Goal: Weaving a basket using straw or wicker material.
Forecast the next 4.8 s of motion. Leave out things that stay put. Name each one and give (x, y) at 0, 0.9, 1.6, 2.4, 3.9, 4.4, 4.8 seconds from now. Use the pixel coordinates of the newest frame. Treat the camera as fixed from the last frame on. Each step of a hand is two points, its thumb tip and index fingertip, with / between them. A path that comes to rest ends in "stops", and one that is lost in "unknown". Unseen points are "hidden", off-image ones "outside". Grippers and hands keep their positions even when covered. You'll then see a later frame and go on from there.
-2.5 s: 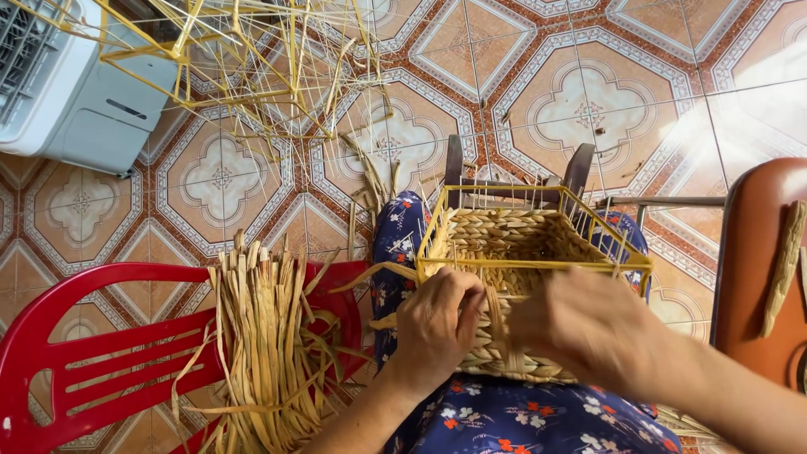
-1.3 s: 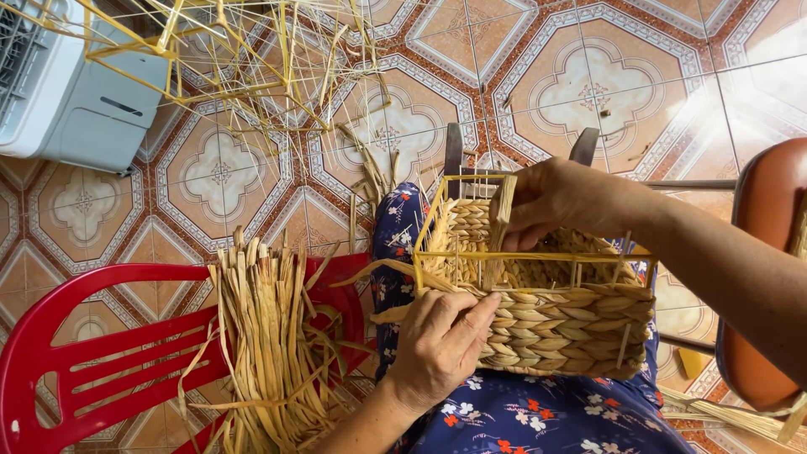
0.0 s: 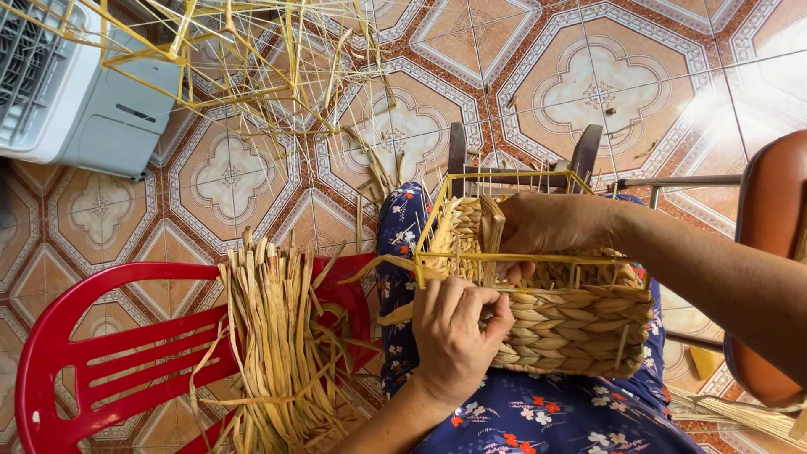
dried straw weaving strand: (492, 227) (505, 344) (518, 210) (508, 312) (507, 218) (501, 228) (496, 235)
left hand: (504, 294)/(490, 300) (477, 289)/(489, 272) (498, 280)/(482, 274) (473, 294)/(466, 287) (489, 310)/(505, 290) (495, 320)/(510, 304) (500, 320)/(513, 307)
right hand: (491, 266)/(494, 266) (572, 410)/(578, 405) (556, 170)/(527, 173) (494, 252)/(499, 254) (506, 213)/(495, 220) (505, 262)/(497, 257) (499, 278)/(497, 280)

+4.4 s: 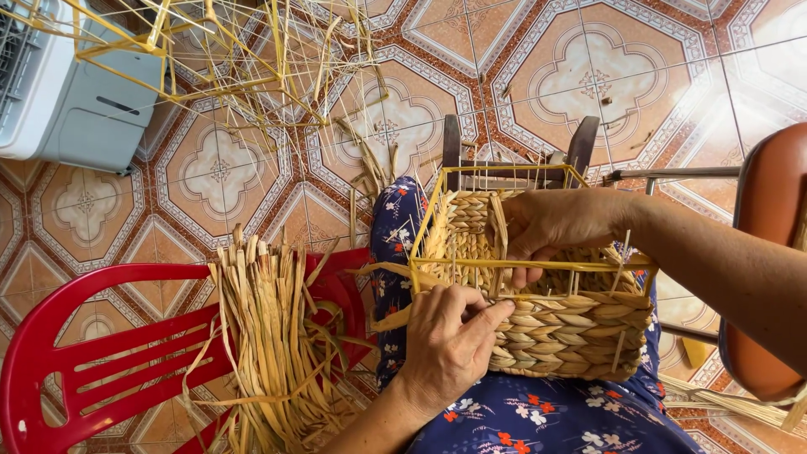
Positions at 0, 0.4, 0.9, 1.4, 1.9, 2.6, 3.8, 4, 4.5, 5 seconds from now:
dried straw weaving strand: (498, 227) (493, 234) (493, 243) (495, 245) (501, 255) (509, 312) (489, 195) (496, 222) (493, 249) (502, 206)
left hand: (493, 321)/(508, 306) (499, 322)/(511, 309) (501, 325)/(510, 312) (500, 319)/(498, 309) (515, 309)/(502, 310) (487, 297)/(491, 280) (498, 284)/(487, 281) (502, 294)/(491, 282) (487, 290)/(471, 292) (496, 311)/(505, 296)
right hand: (503, 261)/(495, 256) (497, 279)/(496, 280) (503, 299)/(496, 286) (504, 298)/(495, 285) (507, 277)/(501, 269) (536, 359)/(529, 342) (504, 215)/(494, 215) (504, 292)/(479, 278) (496, 227)/(498, 234) (511, 171)/(495, 160)

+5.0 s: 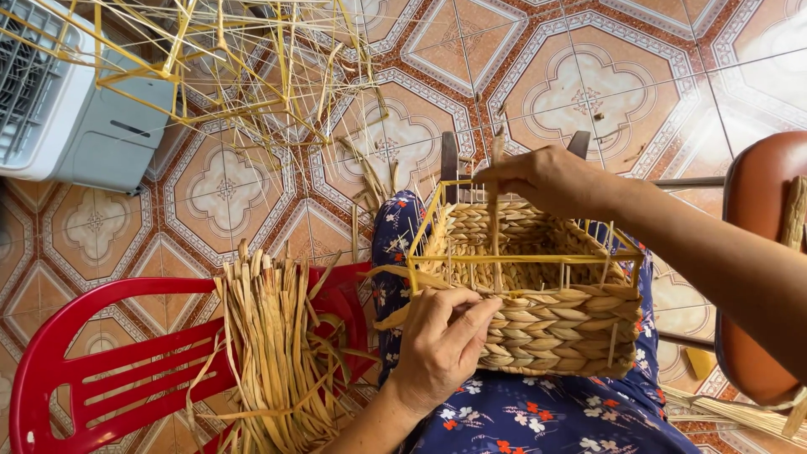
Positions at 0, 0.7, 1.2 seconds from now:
dried straw weaving strand: (494, 214) (491, 244) (490, 252)
right hand: (502, 181)/(487, 171) (496, 280)/(498, 282) (501, 295)/(505, 293)

